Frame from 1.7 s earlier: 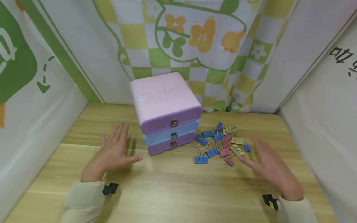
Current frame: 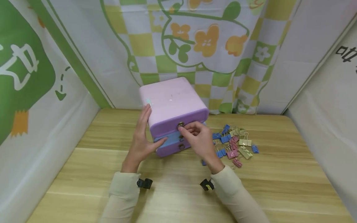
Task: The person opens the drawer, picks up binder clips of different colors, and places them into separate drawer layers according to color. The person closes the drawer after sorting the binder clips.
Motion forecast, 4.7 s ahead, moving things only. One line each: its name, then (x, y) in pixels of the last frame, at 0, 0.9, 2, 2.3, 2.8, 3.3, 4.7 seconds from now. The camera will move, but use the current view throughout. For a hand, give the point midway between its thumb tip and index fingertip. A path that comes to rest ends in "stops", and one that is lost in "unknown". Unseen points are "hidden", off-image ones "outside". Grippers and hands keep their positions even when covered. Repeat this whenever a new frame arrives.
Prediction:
pink three-drawer storage box: (173, 115) (173, 115) (173, 115) (173, 115) (173, 115) (166, 114) (150, 115)
purple drawer with metal knob: (180, 123) (182, 127) (186, 137) (186, 137) (186, 137) (179, 137) (167, 136)
left hand: (154, 125) (154, 125) (153, 126) (149, 130) (154, 130) (146, 131) (130, 140)
right hand: (177, 129) (177, 134) (190, 162) (206, 140) (196, 130) (193, 133) (179, 129)

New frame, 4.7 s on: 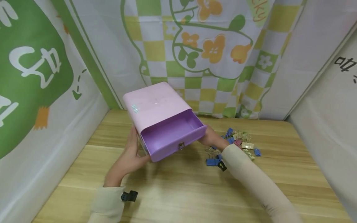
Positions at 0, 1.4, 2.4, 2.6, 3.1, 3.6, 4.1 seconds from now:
blue binder clip: (213, 162) (212, 164) (209, 145) (212, 135) (209, 115) (184, 119) (156, 135)
left hand: (140, 138) (143, 127) stops
right hand: (185, 129) (206, 156) (208, 139) (211, 129) (210, 109) (186, 112) (158, 126)

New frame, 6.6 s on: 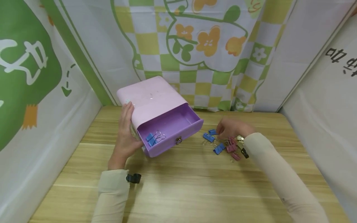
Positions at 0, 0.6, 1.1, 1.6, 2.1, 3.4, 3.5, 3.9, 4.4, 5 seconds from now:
blue binder clip: (219, 149) (217, 151) (211, 156) (207, 148) (208, 130) (176, 118) (171, 122) (164, 129) (160, 135) (159, 136)
right hand: (211, 137) (209, 144) (207, 147) (206, 141) (207, 124) (177, 109) (172, 113) (164, 119) (160, 125) (163, 123)

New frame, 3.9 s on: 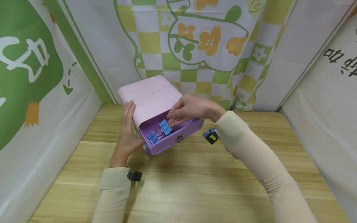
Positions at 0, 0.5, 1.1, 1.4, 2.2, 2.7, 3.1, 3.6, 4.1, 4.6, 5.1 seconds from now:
blue binder clip: (166, 128) (161, 133) stops
blue binder clip: (206, 134) (206, 134) (206, 134) (206, 134) (206, 134) (206, 134) (207, 135) (202, 140) (202, 143) (205, 136) (207, 128)
right hand: (166, 117) (162, 123) (164, 121) (180, 107) (211, 128) (206, 134) (203, 135) (201, 140) (202, 140) (205, 133) (208, 124)

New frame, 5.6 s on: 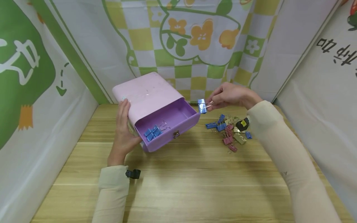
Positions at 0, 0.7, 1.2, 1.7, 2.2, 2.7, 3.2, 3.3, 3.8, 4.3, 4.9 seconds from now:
blue binder clip: (202, 107) (181, 110) (174, 119) (167, 124) (163, 127) stops
blue binder clip: (211, 126) (211, 126) (211, 126) (211, 126) (211, 126) (211, 126) (211, 126) (211, 126) (211, 126) (209, 126) (202, 131)
right hand: (204, 103) (185, 105) (175, 111) (167, 117) (163, 121) (174, 105) (201, 99) (205, 103) (212, 121) (208, 124) (200, 126)

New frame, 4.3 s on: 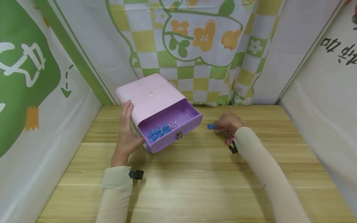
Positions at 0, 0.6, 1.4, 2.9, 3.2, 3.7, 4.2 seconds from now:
blue binder clip: (212, 126) (205, 131) (203, 125) (189, 104) (183, 110) (176, 120) (173, 125)
right hand: (210, 125) (203, 127) (203, 121) (190, 98) (182, 103) (175, 113) (172, 117)

